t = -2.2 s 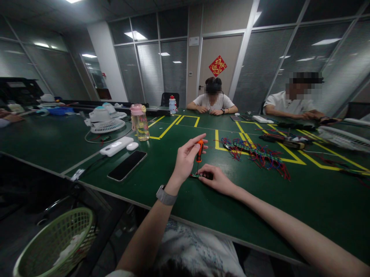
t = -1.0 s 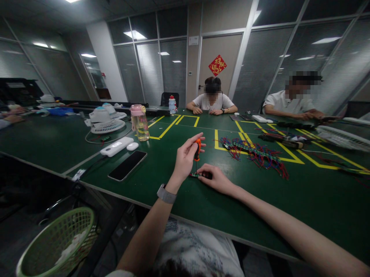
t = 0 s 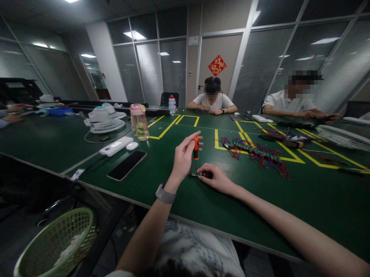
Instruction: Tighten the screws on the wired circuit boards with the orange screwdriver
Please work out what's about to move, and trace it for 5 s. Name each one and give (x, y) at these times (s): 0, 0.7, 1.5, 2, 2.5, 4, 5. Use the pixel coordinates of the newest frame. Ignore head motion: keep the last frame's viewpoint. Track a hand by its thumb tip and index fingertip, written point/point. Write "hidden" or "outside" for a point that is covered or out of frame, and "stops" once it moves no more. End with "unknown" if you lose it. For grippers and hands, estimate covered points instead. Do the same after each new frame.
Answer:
left hand: (196, 141)/(201, 133) (202, 145)/(204, 136) stops

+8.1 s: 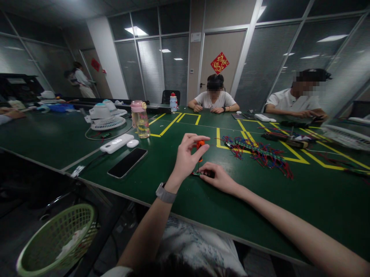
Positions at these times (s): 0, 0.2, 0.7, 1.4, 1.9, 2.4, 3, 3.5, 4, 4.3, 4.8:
left hand: (208, 145)/(210, 139) (205, 142)/(210, 137) (210, 148)/(211, 138) (205, 143)/(209, 136) (204, 143)/(206, 136) (202, 141)/(208, 135) (203, 141)/(207, 134) (204, 142)/(209, 136) (200, 139)/(202, 134) (203, 142)/(205, 135) (201, 141)/(208, 137)

